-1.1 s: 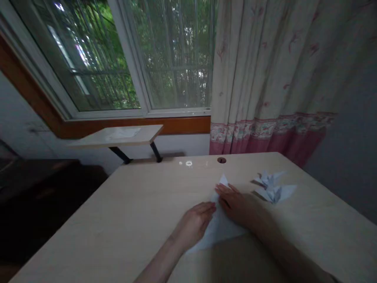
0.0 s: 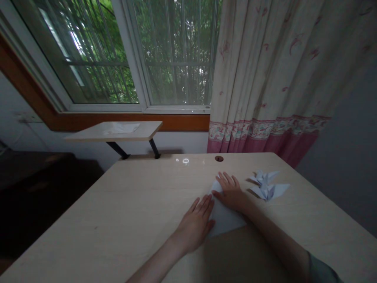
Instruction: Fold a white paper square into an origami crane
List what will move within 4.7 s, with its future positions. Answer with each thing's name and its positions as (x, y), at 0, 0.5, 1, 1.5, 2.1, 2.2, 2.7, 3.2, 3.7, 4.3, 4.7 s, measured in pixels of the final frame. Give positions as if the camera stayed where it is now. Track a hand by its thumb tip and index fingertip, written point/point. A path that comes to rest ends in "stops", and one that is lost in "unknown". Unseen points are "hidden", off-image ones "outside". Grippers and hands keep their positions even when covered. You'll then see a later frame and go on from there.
white paper square: (219, 211) (220, 212) (221, 210) (218, 201) (215, 200) (214, 197) (207, 191) (205, 191) (207, 195) stops
left hand: (211, 221)/(215, 204) (216, 226)/(218, 210) (217, 234)/(221, 216) (212, 219)/(215, 219) (196, 195)/(199, 190) (194, 195)/(196, 186) (188, 196)/(198, 185) (199, 200)/(199, 188) (201, 205)/(202, 193) (208, 231)/(206, 212) (207, 224)/(205, 219)
right hand: (214, 191)/(216, 177) (214, 192)/(216, 177) (217, 186)/(215, 176) (224, 181)/(216, 174) (226, 180)/(224, 164) (222, 183)/(222, 166) (214, 190)/(212, 175) (216, 193)/(208, 187) (219, 202)/(212, 192) (223, 228)/(213, 203) (222, 230)/(212, 205)

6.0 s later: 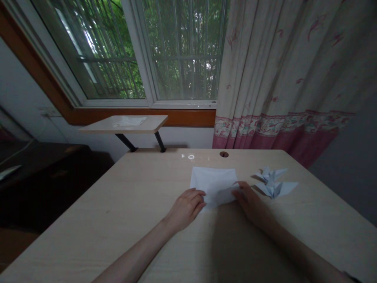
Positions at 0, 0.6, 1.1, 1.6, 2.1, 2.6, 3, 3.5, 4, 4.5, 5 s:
white paper square: (214, 187) (214, 189) (211, 192) (210, 192) (208, 191) (206, 190) stops
left hand: (205, 203)/(204, 206) (204, 205)/(208, 194) (205, 206)/(210, 201) (206, 209)/(210, 204) (205, 206)/(208, 201) (205, 209)/(211, 202) (209, 214)/(215, 206) (208, 215)/(214, 205) (209, 214)/(213, 203) stops
right hand: (236, 192)/(234, 187) (236, 202)/(224, 199) (233, 201)/(221, 195) (229, 201)/(219, 196) (224, 198)/(216, 192) (224, 201)/(215, 192) (225, 200)/(216, 192) (225, 199)/(215, 190) (226, 194)/(220, 183) (228, 195)/(228, 199) (228, 195)/(229, 199)

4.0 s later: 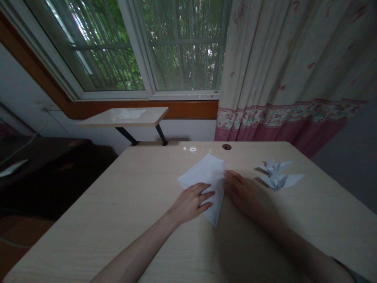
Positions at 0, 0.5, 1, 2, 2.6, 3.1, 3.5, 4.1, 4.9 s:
right hand: (229, 186)/(223, 175) (231, 186)/(231, 190) (231, 187)/(231, 191) (230, 187)/(231, 190) (228, 190)/(231, 196) (228, 195)/(228, 201) (226, 203)/(224, 208) (223, 213)/(223, 219) (220, 224)/(222, 229)

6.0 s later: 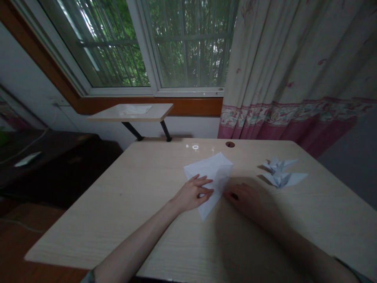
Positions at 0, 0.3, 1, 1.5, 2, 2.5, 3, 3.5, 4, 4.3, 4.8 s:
left hand: (210, 194)/(215, 194) (210, 195)/(215, 194) (214, 201)/(213, 190) (205, 186)/(209, 183) (205, 186)/(212, 182) (212, 217)/(215, 191) (212, 196)/(214, 192) (207, 181)/(202, 187) (202, 177)/(201, 175) (201, 177)/(199, 173) (203, 184)/(206, 176)
right hand: (228, 192)/(228, 197) (228, 193)/(229, 198) (232, 190)/(225, 185) (228, 194)/(219, 188) (228, 194)/(223, 196) (230, 189)/(226, 191) (233, 185)/(229, 188) (230, 185)/(226, 187) (228, 185)/(227, 188) (229, 185)/(228, 188) (228, 187)/(225, 186)

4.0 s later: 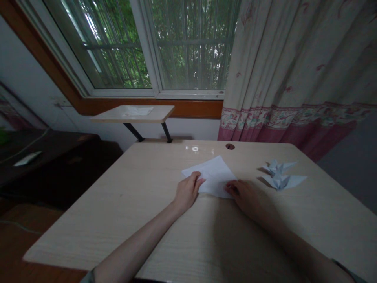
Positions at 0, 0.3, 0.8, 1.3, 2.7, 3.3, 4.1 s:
white paper square: (211, 178) (210, 177) (211, 177) (210, 178) (218, 177) (221, 181) (221, 181)
left hand: (202, 179)/(201, 176) (201, 179)/(199, 175) (203, 185)/(206, 177) (212, 200)/(220, 196) (206, 191)/(211, 187) stops
right hand: (228, 187)/(227, 190) (228, 187)/(228, 190) (228, 189)/(225, 187) (228, 189)/(222, 185) (226, 197)/(219, 190) (225, 197)/(220, 194) (226, 197)/(216, 192)

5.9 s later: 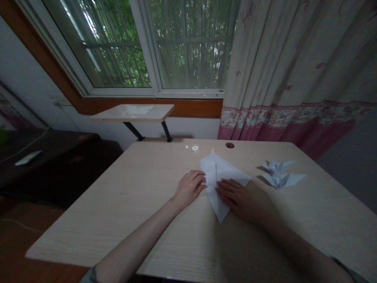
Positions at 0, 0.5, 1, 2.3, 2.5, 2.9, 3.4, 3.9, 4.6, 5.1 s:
left hand: (206, 185)/(205, 184) (205, 186)/(207, 185) (207, 192)/(204, 190) (214, 218)/(202, 210) (215, 222)/(203, 213) (216, 223)/(203, 214) (215, 205)/(201, 205) (206, 187)/(199, 189) stops

